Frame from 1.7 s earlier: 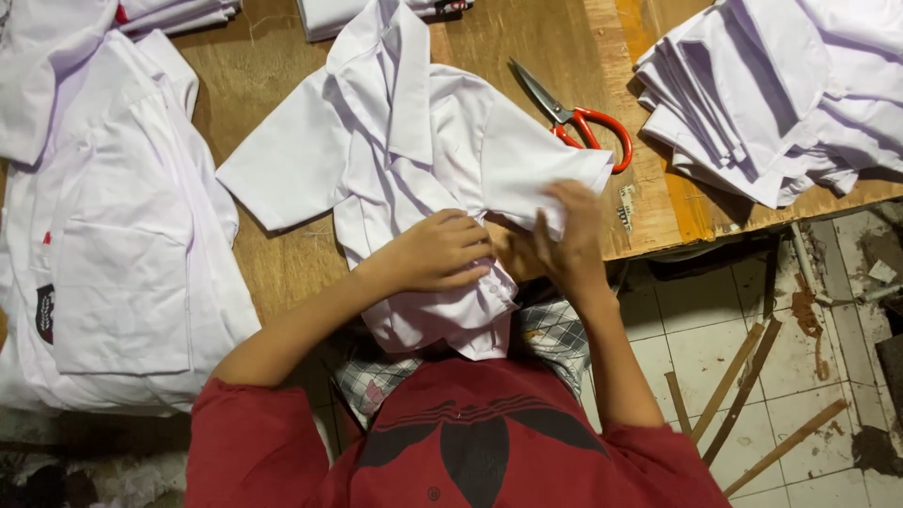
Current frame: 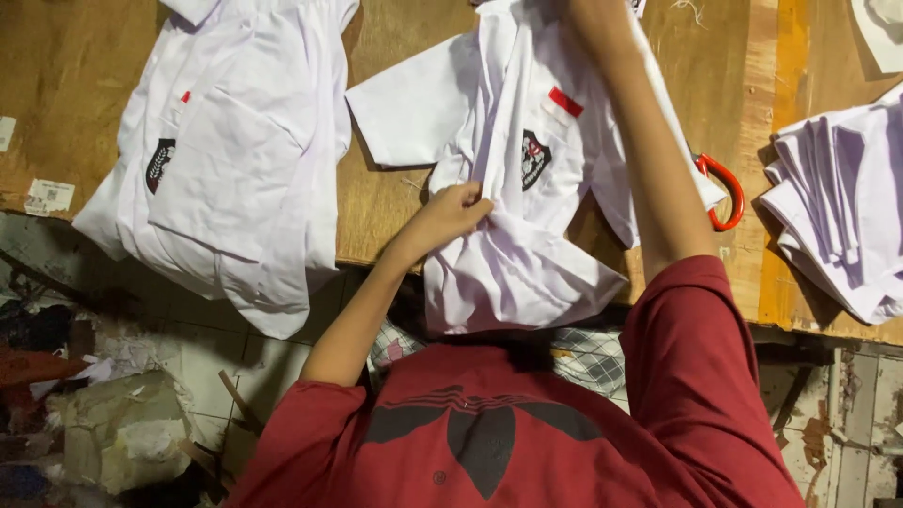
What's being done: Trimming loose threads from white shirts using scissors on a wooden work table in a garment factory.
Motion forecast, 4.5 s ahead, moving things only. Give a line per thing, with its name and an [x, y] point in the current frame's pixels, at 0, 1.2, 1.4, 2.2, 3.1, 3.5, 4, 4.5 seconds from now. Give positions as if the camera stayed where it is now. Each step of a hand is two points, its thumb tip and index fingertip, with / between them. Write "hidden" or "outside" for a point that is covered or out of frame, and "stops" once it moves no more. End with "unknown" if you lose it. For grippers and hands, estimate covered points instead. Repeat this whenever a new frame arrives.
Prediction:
white short-sleeved uniform shirt: [519, 183] [531, 161] [527, 163] [523, 167] [520, 172] [527, 176] [533, 178] [525, 191]
left hand: [493, 211]/[486, 213] [475, 260]/[491, 206] [463, 247]/[476, 217] [473, 260]/[452, 217] [441, 235]/[439, 219] [444, 238]/[455, 242] [468, 273]/[456, 288] [494, 254]/[477, 248]

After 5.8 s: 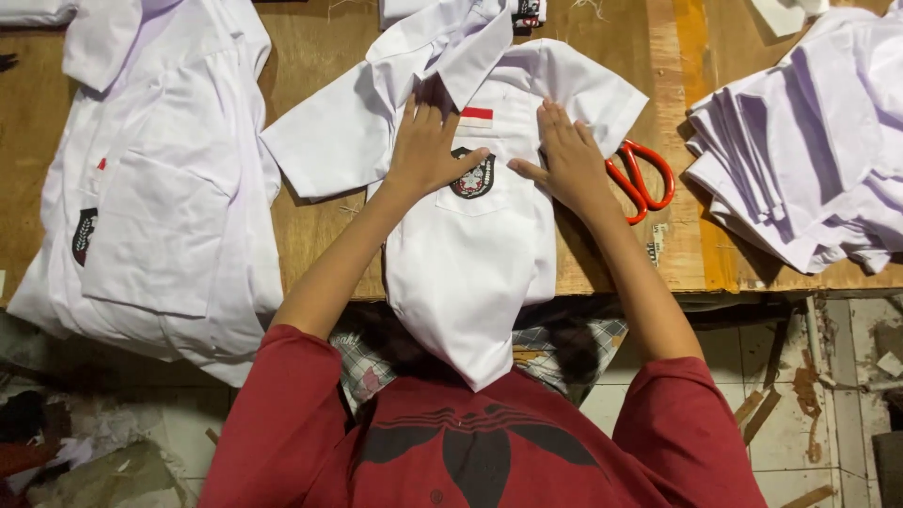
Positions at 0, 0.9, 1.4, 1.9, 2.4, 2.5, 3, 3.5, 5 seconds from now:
red-handled scissors: [628, 162] [628, 162] [628, 162] [623, 161] [659, 194] [661, 203] [636, 163] [596, 169] [571, 165]
left hand: [490, 152]/[450, 123] [489, 141]/[499, 125] [526, 147]/[523, 135] [580, 181]/[601, 145] [580, 178]/[589, 160] [581, 172]/[588, 160] [518, 144]/[512, 136] [505, 117]/[502, 117] [505, 115]/[502, 117]
right hand: [510, 163]/[541, 107] [525, 126]/[525, 123] [567, 147]/[564, 133] [615, 184]/[644, 163] [654, 220]/[675, 212] [654, 229]/[679, 219] [618, 191]/[649, 172] [590, 204]/[617, 161] [580, 193]/[597, 161]

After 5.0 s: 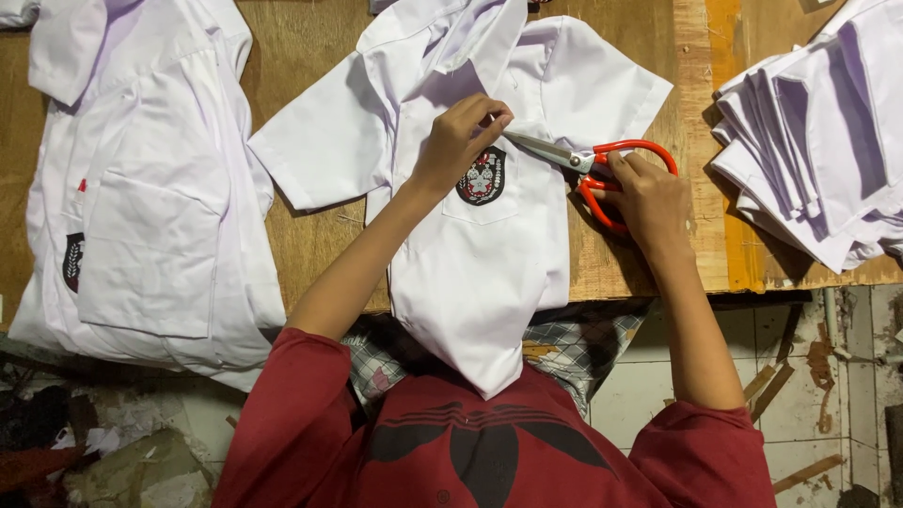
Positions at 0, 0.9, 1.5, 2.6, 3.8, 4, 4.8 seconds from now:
red-handled scissors: [583, 161] [610, 131] [609, 128] [600, 127] [578, 155] [582, 154] [594, 160]
left hand: [510, 117]/[507, 117] [498, 112]/[510, 98] [523, 93]/[514, 92] [498, 145]/[501, 130] [455, 163]/[467, 128] [469, 148]/[478, 117] [479, 140]/[469, 143]
right hand: [592, 191]/[611, 156] [602, 162]/[632, 125] [591, 157]/[631, 128] [594, 149]/[622, 117] [576, 180]/[601, 144] [577, 181]/[604, 147] [590, 183]/[611, 150]

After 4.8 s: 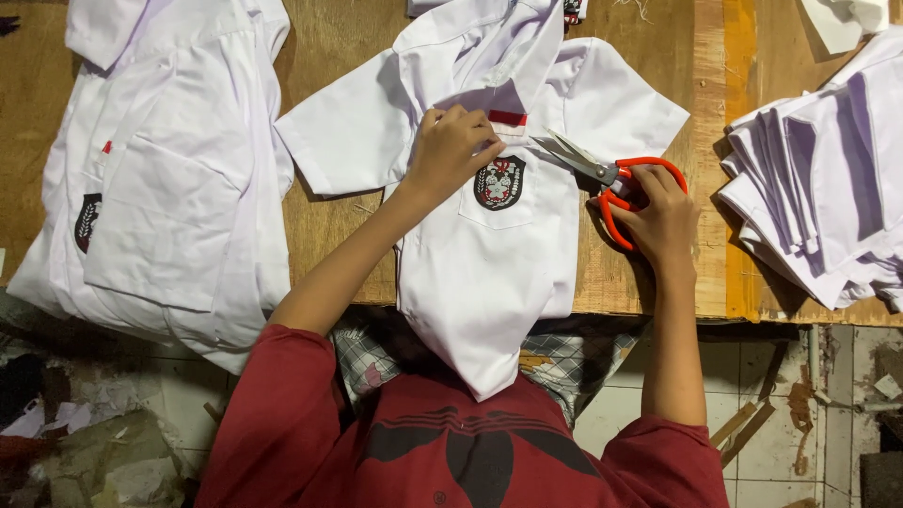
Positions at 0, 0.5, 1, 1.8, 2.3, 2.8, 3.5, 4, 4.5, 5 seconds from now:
red-handled scissors: [610, 176] [609, 175] [611, 174] [544, 184] [539, 176] [532, 181] [533, 174] [534, 175] [506, 172] [511, 174]
left hand: [501, 146]/[491, 148] [503, 130]/[499, 129] [613, 229]/[617, 214] [487, 332]/[495, 282] [463, 254]/[469, 229] [520, 287]/[525, 244] [527, 303]/[552, 263] [413, 178]/[417, 152] [402, 148]/[405, 154] [365, 126]/[369, 140]
right hand: [604, 199]/[627, 168] [604, 200]/[629, 168] [607, 199]/[634, 170] [542, 214]/[564, 177] [539, 204]/[561, 173] [526, 207]/[552, 171] [529, 201]/[556, 165] [528, 198]/[554, 169] [515, 185]/[523, 159] [519, 193]/[529, 163]

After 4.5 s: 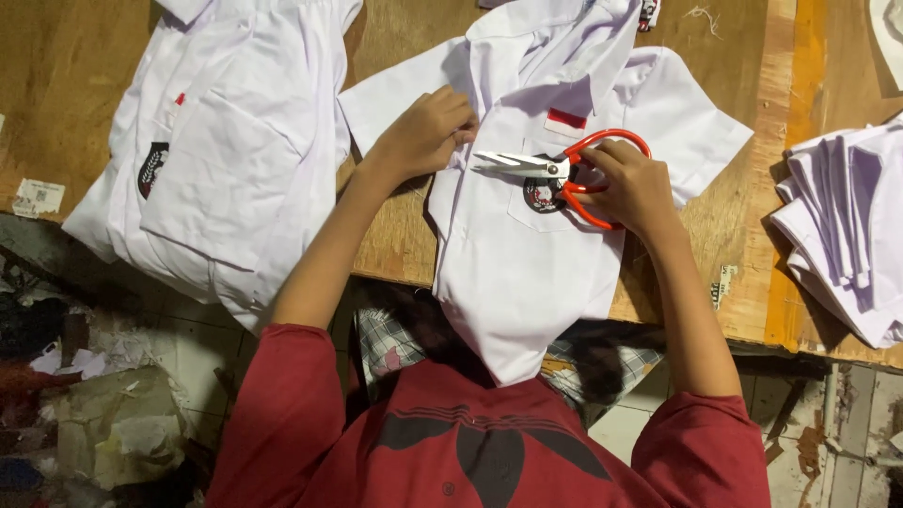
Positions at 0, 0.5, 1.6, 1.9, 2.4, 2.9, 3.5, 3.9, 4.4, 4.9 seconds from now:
red-handled scissors: [559, 168] [562, 170] [565, 168] [565, 171] [565, 172] [558, 178] [554, 179] [552, 178] [574, 166] [581, 166]
left hand: [460, 132]/[464, 138] [434, 103]/[434, 119] [471, 152]/[461, 157] [464, 144]/[459, 145] [473, 162]/[463, 159] [472, 150]/[466, 148] [471, 146]/[464, 147] [470, 146]/[463, 149] [454, 127]/[457, 125] [476, 134]/[479, 125]
right hand: [566, 183]/[579, 157] [567, 191]/[583, 162] [562, 191]/[588, 161] [565, 191]/[589, 163] [574, 186]/[588, 164] [565, 199]/[586, 170] [563, 196]/[584, 176] [559, 193]/[583, 178] [580, 186]/[599, 164] [601, 191]/[610, 163]

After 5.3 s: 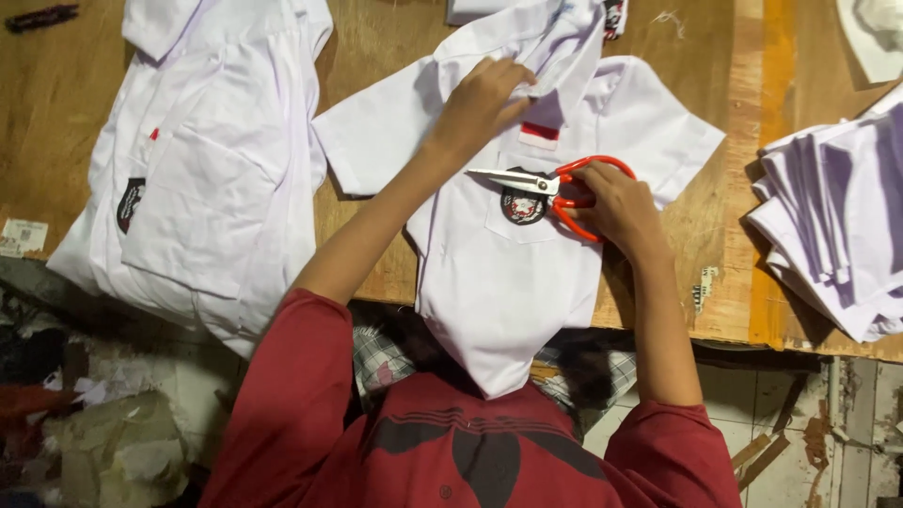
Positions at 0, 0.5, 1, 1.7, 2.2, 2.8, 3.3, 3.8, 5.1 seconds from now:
red-handled scissors: [550, 185] [559, 207] stops
left hand: [531, 106]/[530, 82] [501, 98]/[498, 121] [511, 113]/[476, 131] [505, 97]/[507, 95] [502, 100]/[504, 95] [512, 132]/[508, 129] [517, 151]/[504, 149] [522, 145]/[516, 137] [507, 113]/[504, 123]
right hand: [563, 206]/[571, 177] [583, 210]/[577, 186] [543, 70]/[539, 74] [550, 67]/[537, 72] [516, 93]/[516, 85] [545, 115]/[539, 119] [541, 101]/[550, 110] [541, 88]/[546, 90] [527, 105]/[525, 102]

